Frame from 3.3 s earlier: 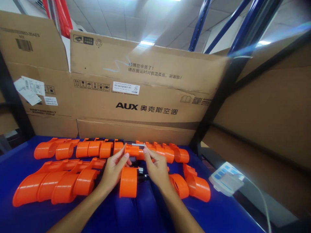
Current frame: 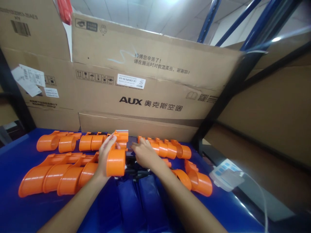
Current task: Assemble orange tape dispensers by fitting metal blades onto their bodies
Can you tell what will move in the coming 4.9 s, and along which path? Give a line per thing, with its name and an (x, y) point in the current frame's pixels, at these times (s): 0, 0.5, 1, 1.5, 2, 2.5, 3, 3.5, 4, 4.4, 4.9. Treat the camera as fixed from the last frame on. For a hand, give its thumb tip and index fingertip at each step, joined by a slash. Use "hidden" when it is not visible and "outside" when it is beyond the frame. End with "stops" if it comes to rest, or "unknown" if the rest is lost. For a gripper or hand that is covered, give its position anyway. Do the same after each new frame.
orange tape dispenser body: (117, 157) (117, 158) (118, 158) (118, 159) (125, 163) (133, 168) (132, 172) stops
silver metal blade: (122, 131) (123, 131) (124, 132) (125, 132) (130, 135) (134, 136) hidden hidden hidden hidden hidden
black plastic roller: hidden hidden hidden hidden (145, 133) (135, 141) (133, 143) (130, 143) stops
small dark blue side cap: hidden hidden hidden hidden hidden hidden hidden hidden (145, 150) (143, 144) (141, 144)
left hand: (115, 136)/(116, 137) (117, 137)/(117, 136) (117, 137)/(118, 136) (118, 137)/(119, 135) (124, 142)/(123, 137) (131, 146)/(127, 138) (134, 150)/(129, 142) (132, 148)/(128, 144) stops
right hand: (138, 152)/(132, 150) (141, 154)/(137, 155) (130, 156)/(131, 155) (128, 161)/(127, 157) (149, 138)/(150, 136) (144, 144)/(142, 140) (141, 147)/(139, 143) (142, 158)/(142, 158) (146, 150)/(143, 150) (145, 143)/(147, 140) (142, 148)/(146, 146)

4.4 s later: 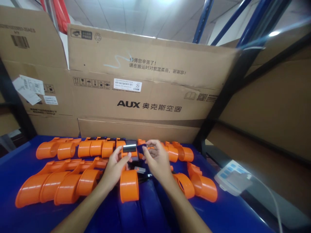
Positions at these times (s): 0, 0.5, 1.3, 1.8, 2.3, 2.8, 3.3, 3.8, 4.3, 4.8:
orange tape dispenser body: (129, 178) (129, 177) (130, 179) (127, 185) (130, 185) (127, 182) (125, 190) (125, 186) (141, 169) (138, 166)
small dark blue side cap: (142, 148) (139, 148) (138, 153) (140, 153) (135, 154) (129, 152) (129, 157) (122, 153) (125, 154) (125, 156)
translucent blue plastic cover: hidden hidden hidden hidden hidden hidden (148, 179) (140, 166) (142, 153) (142, 153)
left hand: (132, 152)/(130, 149) (130, 151)/(129, 148) (132, 153)/(131, 148) (134, 155)/(132, 143) (136, 157)/(138, 150) (129, 152)/(134, 150) (129, 155)/(136, 153) (123, 150)/(132, 147) (127, 155)/(124, 147) (127, 157)/(122, 145)
right hand: (143, 147)/(146, 144) (140, 152)/(144, 150) (139, 157)/(141, 160) (145, 148)/(142, 144) (137, 151)/(140, 151) (143, 154)/(148, 160) (155, 169)/(152, 165) (141, 154)/(141, 149) (140, 155)/(140, 146) (139, 157)/(138, 147)

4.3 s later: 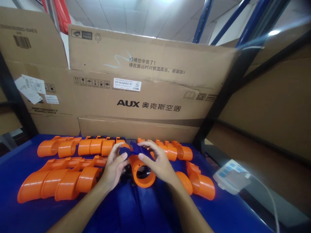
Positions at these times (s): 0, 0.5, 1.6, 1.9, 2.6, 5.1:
orange tape dispenser body: (139, 167) (137, 164) (121, 155) (121, 154) (135, 155) (69, 139)
translucent blue plastic cover: (141, 151) (141, 151) (136, 156) (136, 156) (144, 133) (83, 133)
left hand: (126, 153)/(124, 145) (126, 155)/(122, 144) (128, 153)/(120, 145) (127, 152)/(119, 141) (134, 168)/(134, 146) (72, 147)/(77, 132)
right hand: (139, 153)/(139, 144) (138, 155)/(138, 146) (133, 165)/(135, 146) (132, 164)/(135, 145) (149, 144)/(143, 154) (151, 143)/(140, 151)

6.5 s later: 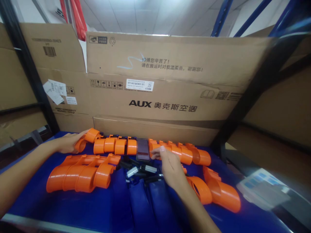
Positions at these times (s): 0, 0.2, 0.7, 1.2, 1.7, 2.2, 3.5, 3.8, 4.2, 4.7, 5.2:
orange tape dispenser body: (80, 142) (79, 141) (88, 121) (148, 163) (154, 166) (138, 163) (142, 171) (141, 171) (143, 174) (133, 163) (132, 162)
silver metal blade: hidden hidden hidden hidden hidden (149, 169) (157, 143) (155, 143) (148, 144) (135, 136) (134, 137)
right hand: (162, 146)/(151, 153) (162, 146)/(151, 152) (161, 146)/(152, 153) (162, 142)/(159, 154) (163, 141)/(159, 152) (152, 166)/(151, 166) (158, 145)/(157, 147) (158, 145)/(153, 145) (153, 150)/(149, 140) (152, 155)/(149, 154) (151, 166)/(151, 167)

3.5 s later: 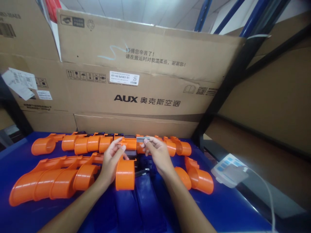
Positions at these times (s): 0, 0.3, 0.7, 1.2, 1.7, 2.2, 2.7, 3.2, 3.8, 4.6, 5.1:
orange tape dispenser body: (125, 168) (125, 167) (127, 171) (114, 161) (114, 160) (117, 164) (123, 165) (130, 171) (128, 173) (127, 175) (123, 167)
silver metal blade: (142, 138) (141, 138) (134, 140) (121, 132) (120, 133) (124, 135) (126, 136) (131, 139) hidden hidden hidden
black plastic roller: hidden hidden hidden hidden hidden (137, 165) (140, 139) (133, 143) (129, 143) (131, 146) (122, 140)
left hand: (125, 145)/(123, 138) (124, 144)/(123, 138) (128, 146)/(127, 140) (115, 138)/(116, 138) (114, 138)/(113, 137) (118, 140)/(118, 136) (121, 141)/(119, 135) (129, 148)/(126, 139) (129, 150)/(126, 141) (130, 150)/(127, 143) (124, 145)/(121, 139)
right hand: (144, 139)/(143, 142) (143, 139)/(139, 140) (139, 145)/(136, 135) (138, 150)/(136, 149) (138, 160)/(138, 161) (137, 165)/(138, 162) (143, 144)/(143, 140) (139, 146)/(137, 141) (145, 156)/(144, 158) (144, 160)/(141, 162) (145, 146)/(144, 147)

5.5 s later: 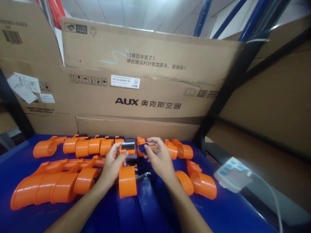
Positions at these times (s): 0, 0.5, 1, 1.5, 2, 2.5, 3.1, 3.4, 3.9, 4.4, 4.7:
orange tape dispenser body: (127, 175) (130, 174) (129, 174) (129, 176) (129, 183) (132, 183) (125, 178) (124, 180) (127, 184) (125, 176) (136, 170)
small dark blue side cap: (143, 148) (140, 151) (138, 153) (138, 153) (138, 150) (133, 152) (124, 147) (123, 148) (131, 154) (122, 147) (124, 149)
translucent blue plastic cover: hidden hidden hidden hidden hidden hidden (142, 187) (142, 177) (146, 161) (137, 157) (141, 146)
left hand: (129, 150)/(125, 144) (130, 150)/(127, 144) (130, 151)/(127, 144) (131, 152)/(128, 145) (134, 153)/(131, 142) (135, 154)/(137, 149) (124, 147)/(130, 147) (123, 147)/(130, 147) (131, 154)/(135, 150) (122, 147)/(130, 146) (125, 150)/(124, 144)
right hand: (145, 144)/(148, 141) (139, 150)/(142, 148) (139, 153)/(142, 158) (136, 154)/(141, 160) (143, 147)/(140, 140) (136, 150)/(139, 150) (151, 178)/(146, 176) (151, 162)/(149, 160) (151, 144)/(156, 145) (138, 149)/(142, 154) (141, 149)/(141, 143)

